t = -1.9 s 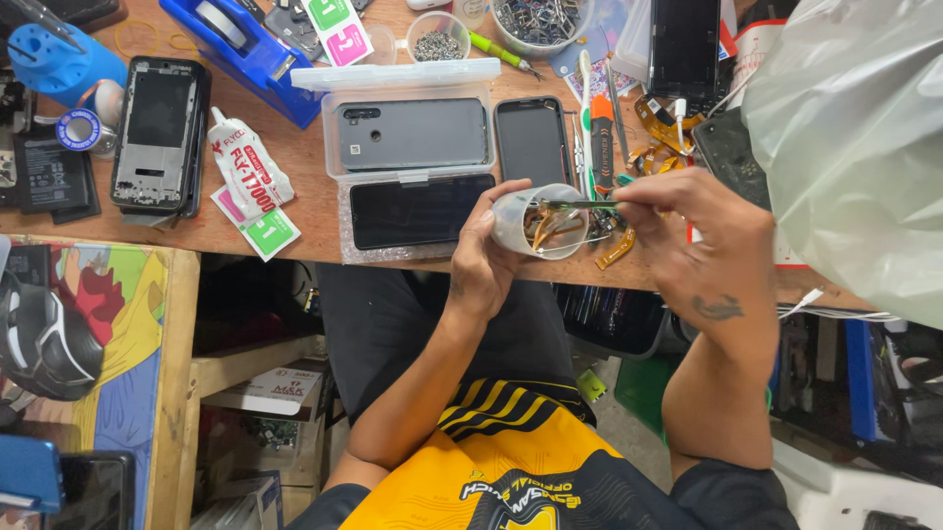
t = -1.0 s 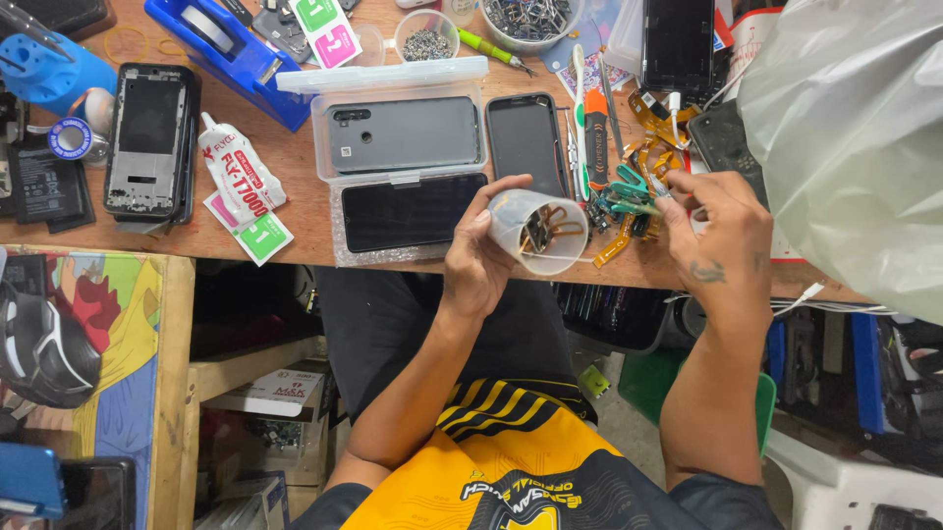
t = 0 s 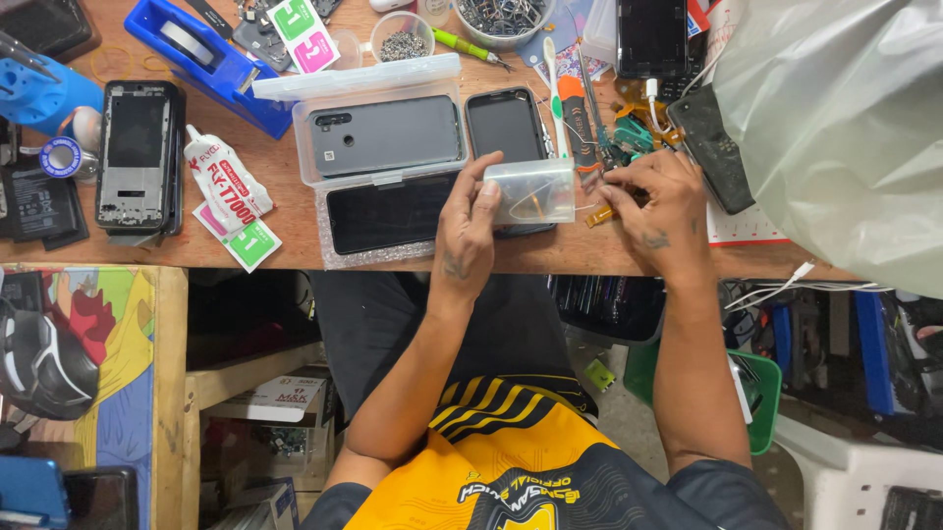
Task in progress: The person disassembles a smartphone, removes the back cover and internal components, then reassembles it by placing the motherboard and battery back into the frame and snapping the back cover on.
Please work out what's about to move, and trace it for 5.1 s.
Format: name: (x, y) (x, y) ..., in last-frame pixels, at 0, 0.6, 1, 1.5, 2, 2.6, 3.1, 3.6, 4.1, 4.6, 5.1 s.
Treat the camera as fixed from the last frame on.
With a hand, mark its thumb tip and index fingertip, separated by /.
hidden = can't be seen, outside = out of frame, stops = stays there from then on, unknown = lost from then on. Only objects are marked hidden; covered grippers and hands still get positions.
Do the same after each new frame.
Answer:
translucent plastic cup: (530, 193) (577, 178) (583, 153) (560, 116) (588, 110) stops
bunch of small flex cables and phone parts: (536, 199) (611, 205) (609, 207) (609, 207) (609, 207) (606, 204) stops
left hand: (489, 185)/(498, 158) (598, 184)/(562, 115) (598, 154)/(561, 92) (570, 146)/(518, 116) (559, 168)/(554, 155) (586, 217)/(581, 198) (590, 209)/(597, 190) (570, 195)/(581, 182) (566, 191)/(572, 174) (541, 189)/(551, 174) (579, 199)/(574, 181)
right hand: (603, 190)/(612, 174) (655, 174)/(647, 156) (670, 176)/(657, 156) (626, 193)/(631, 172) (625, 201)/(632, 194) (626, 208)/(635, 200) (632, 201)/(632, 199) (624, 211)/(626, 203) (627, 196)/(628, 178) (658, 192)/(655, 169) (616, 213)/(630, 184)

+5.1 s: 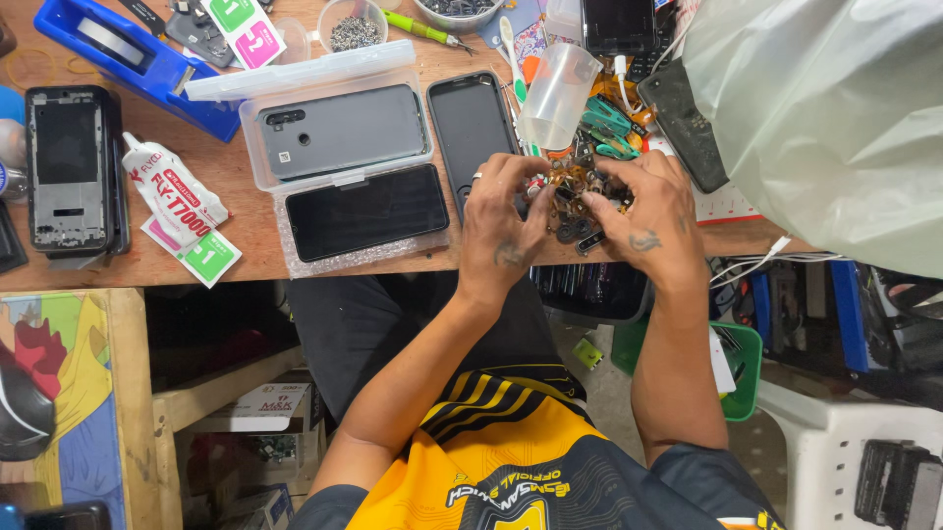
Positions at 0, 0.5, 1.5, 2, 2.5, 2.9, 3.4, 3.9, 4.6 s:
bunch of small flex cables and phone parts: (575, 188) (580, 190) (580, 190) (567, 183) (575, 179) (563, 173) stops
left hand: (551, 189)/(545, 170) (548, 190)/(548, 168) (538, 171)/(542, 157) (527, 166)/(529, 147) (526, 167)/(525, 145) (522, 166)/(522, 142) (510, 164)/(518, 146) (512, 173)/(520, 155) (562, 195)/(570, 195)
right hand: (590, 199)/(603, 168) (635, 168)/(643, 148) (608, 193)/(609, 169) (590, 189)/(595, 169) (618, 153)/(629, 146) (592, 196)/(597, 181) (561, 217)/(567, 206) (564, 221)/(562, 204) (581, 204)/(576, 201)

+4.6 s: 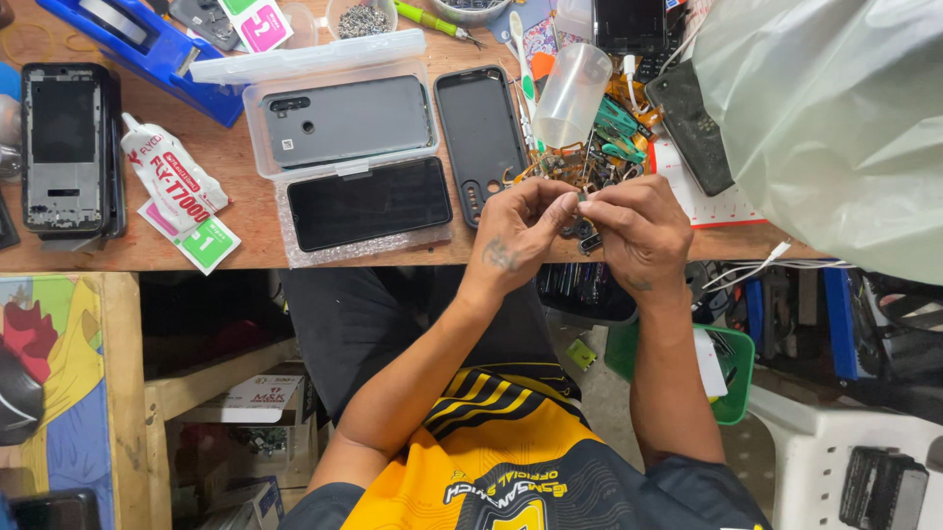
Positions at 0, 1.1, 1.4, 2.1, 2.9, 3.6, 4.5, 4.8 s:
left hand: (570, 197)/(577, 197) (529, 182)/(531, 178) (531, 186)/(534, 184) (536, 191)/(539, 191) (538, 192)/(540, 184) (535, 201)/(538, 187) (521, 190)/(525, 174) (525, 191)/(529, 183)
right hand: (589, 207)/(585, 203) (564, 214)/(585, 209) (569, 207)/(585, 209) (609, 190)/(612, 190) (595, 212)/(603, 196) (613, 195)/(620, 170) (591, 192)/(596, 188) (614, 184)/(614, 173)

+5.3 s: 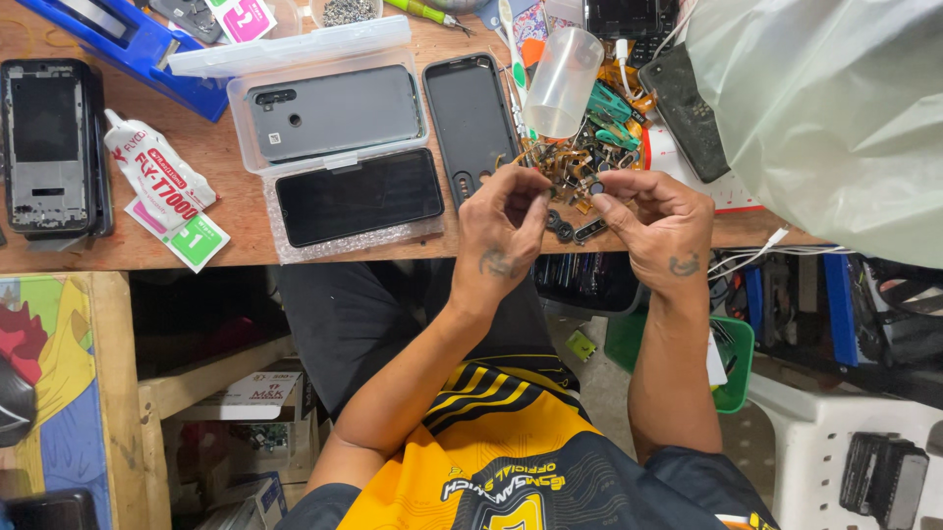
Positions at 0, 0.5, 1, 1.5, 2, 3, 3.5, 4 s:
small round fingerprint sensor with flex cable: (595, 188) (570, 198) (515, 213) (466, 228) (474, 246) (416, 248) (485, 229) (509, 200)
left hand: (547, 190)/(546, 182) (562, 194)/(560, 194) (502, 221)/(502, 210) (458, 241)/(454, 224) (470, 251)/(464, 237) (407, 256)/(403, 240) (387, 243)/(377, 235) (390, 241)/(371, 187)
right hand: (598, 201)/(606, 180) (564, 216)/(584, 197) (530, 218)/(532, 198) (484, 239)/(479, 219) (487, 253)/(482, 240) (436, 248)/(430, 232) (495, 236)/(491, 219) (517, 207)/(517, 188)

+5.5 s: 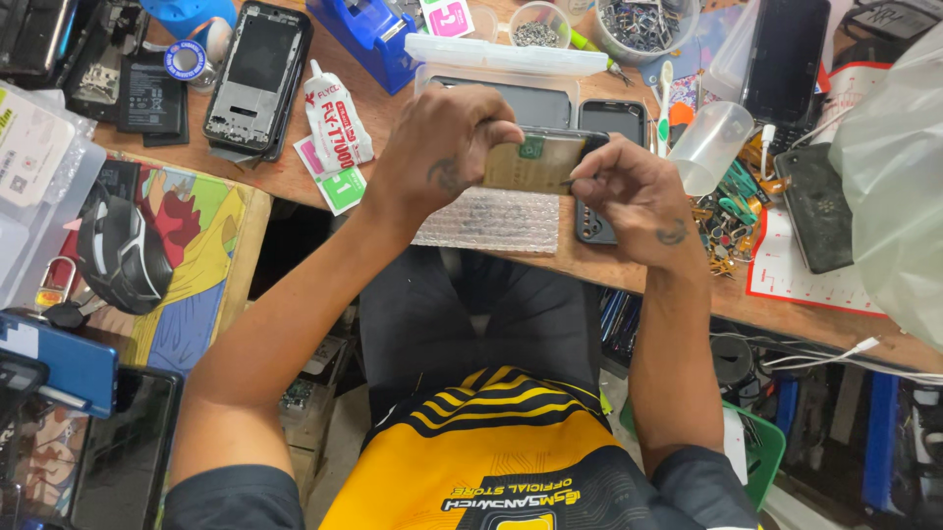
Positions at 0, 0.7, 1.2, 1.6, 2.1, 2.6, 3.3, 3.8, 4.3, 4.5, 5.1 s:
small round fingerprint sensor with flex cable: (570, 183) (585, 174) (582, 206) (532, 172) (523, 185) (521, 182) (523, 190) stops
black smartphone with exposed internals: (523, 159) (518, 146) (496, 203) (513, 219) (518, 223) (520, 223) stops
left hand: (522, 126)/(506, 124) (514, 179)/(501, 145) (486, 193)/(492, 166) (505, 201)/(514, 184) (509, 204)/(520, 187) (519, 192)/(527, 189) (518, 196)/(525, 197) (518, 197)/(526, 199) (512, 196)/(525, 196) (520, 195)/(525, 198) (521, 198)/(524, 205)
right hand: (575, 186)/(582, 174) (593, 184)/(592, 177) (591, 217)/(589, 198) (548, 177)/(550, 164) (537, 192)/(540, 174) (531, 187)/(537, 167) (567, 185)/(564, 175) (556, 196)/(559, 176) (554, 192)/(557, 169) (553, 193)/(556, 173) (556, 206)/(561, 179)

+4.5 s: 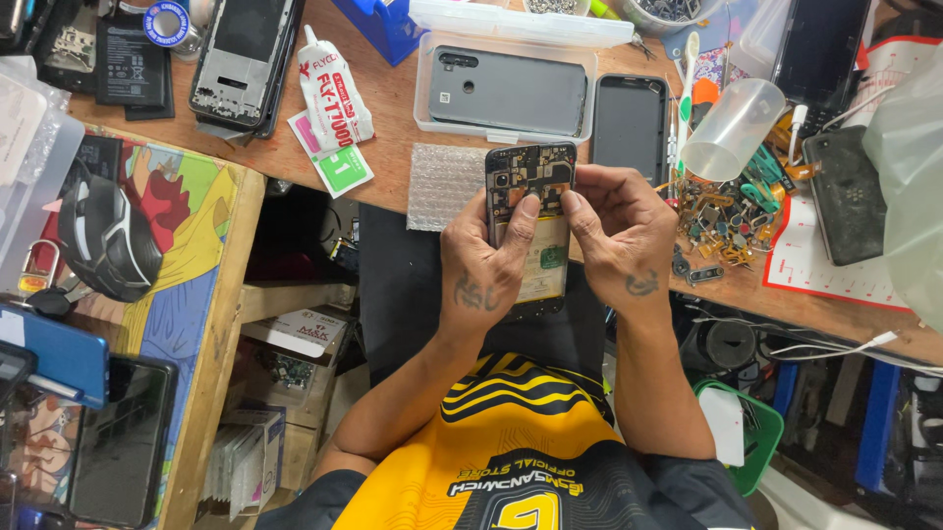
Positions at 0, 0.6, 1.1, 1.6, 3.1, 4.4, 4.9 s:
left hand: (534, 199)/(539, 199) (536, 202)/(537, 207) (542, 210)/(540, 212) (537, 211)/(539, 213) (535, 222)/(539, 205) (521, 191)/(527, 193) (518, 185)/(523, 190)
right hand: (569, 195)/(573, 173) (571, 209)/(576, 179) (570, 211)/(576, 184) (569, 214)/(575, 186) (565, 207)/(572, 185) (549, 231)/(571, 182) (528, 246)/(561, 187)

